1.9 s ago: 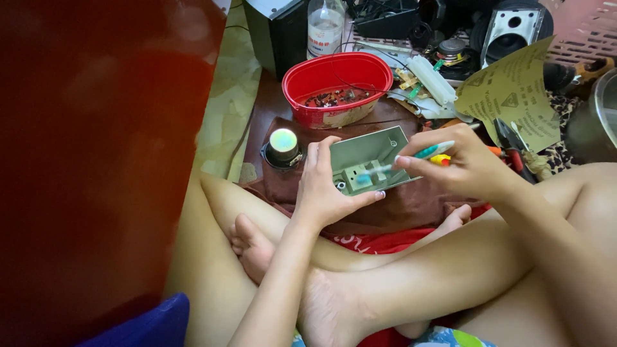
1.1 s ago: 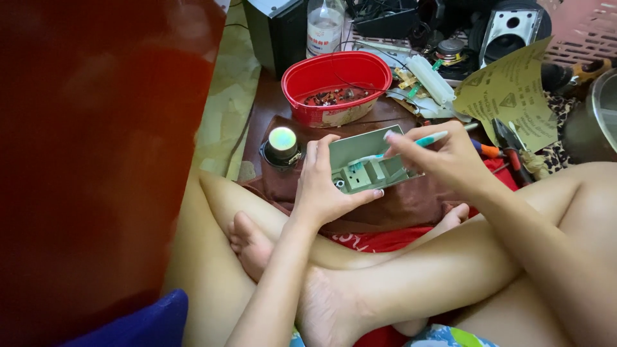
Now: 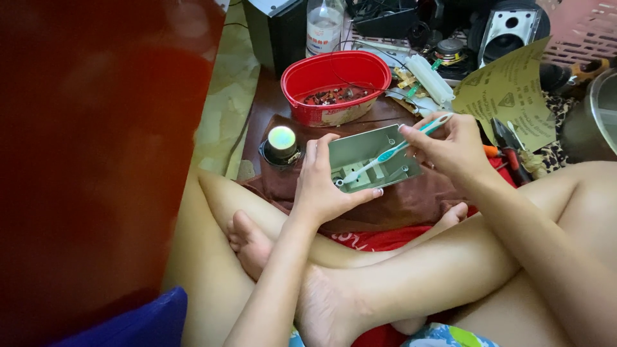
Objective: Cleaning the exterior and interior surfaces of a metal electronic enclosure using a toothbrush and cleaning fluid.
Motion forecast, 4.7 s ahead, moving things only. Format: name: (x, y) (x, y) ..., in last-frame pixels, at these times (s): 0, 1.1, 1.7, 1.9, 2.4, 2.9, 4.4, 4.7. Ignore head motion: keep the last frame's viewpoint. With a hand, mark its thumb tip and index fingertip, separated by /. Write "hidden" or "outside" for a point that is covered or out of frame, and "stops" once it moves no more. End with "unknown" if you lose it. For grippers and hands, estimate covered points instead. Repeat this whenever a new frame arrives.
white and teal toothbrush: (396, 149) (392, 156) (405, 149) (400, 152) (400, 151) (398, 148) (392, 150) (382, 159)
right hand: (403, 132)/(409, 136) (396, 138)/(400, 138) (409, 133)/(414, 135) (407, 135)/(410, 136) (404, 136)/(408, 137) (406, 128)/(410, 132) (398, 135)/(401, 138) (385, 149)/(386, 150)

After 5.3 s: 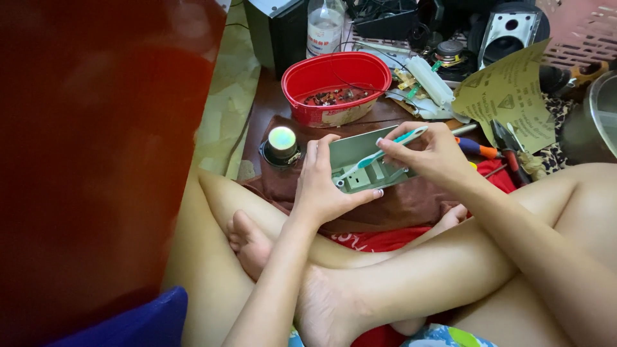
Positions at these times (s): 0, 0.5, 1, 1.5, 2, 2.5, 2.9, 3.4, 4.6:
white and teal toothbrush: (381, 153) (388, 153) (377, 151) (390, 146) (392, 148) (389, 150) (389, 152) (393, 143) (386, 150)
right hand: (382, 145)/(384, 145) (394, 135)/(397, 137) (382, 142)/(383, 141) (397, 133)/(399, 135) (398, 135)/(401, 135) (395, 136)/(398, 137) (398, 136)/(400, 137) (401, 129)/(402, 130) (394, 138)/(394, 139)

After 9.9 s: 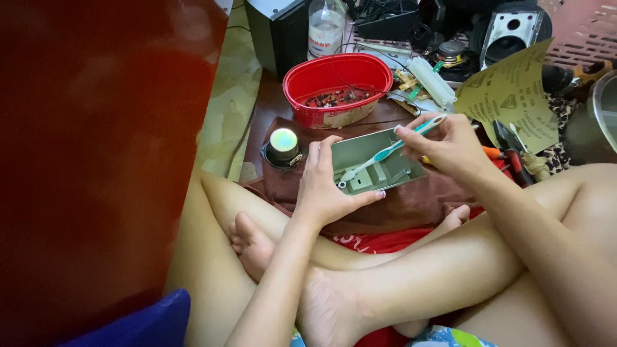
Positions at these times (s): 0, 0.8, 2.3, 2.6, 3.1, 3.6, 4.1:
right hand: (400, 133)/(402, 137) (404, 132)/(406, 136) (409, 127)/(412, 132) (411, 128)/(413, 132) (408, 131)/(410, 133) (408, 130)/(411, 133) (406, 136)/(407, 139)

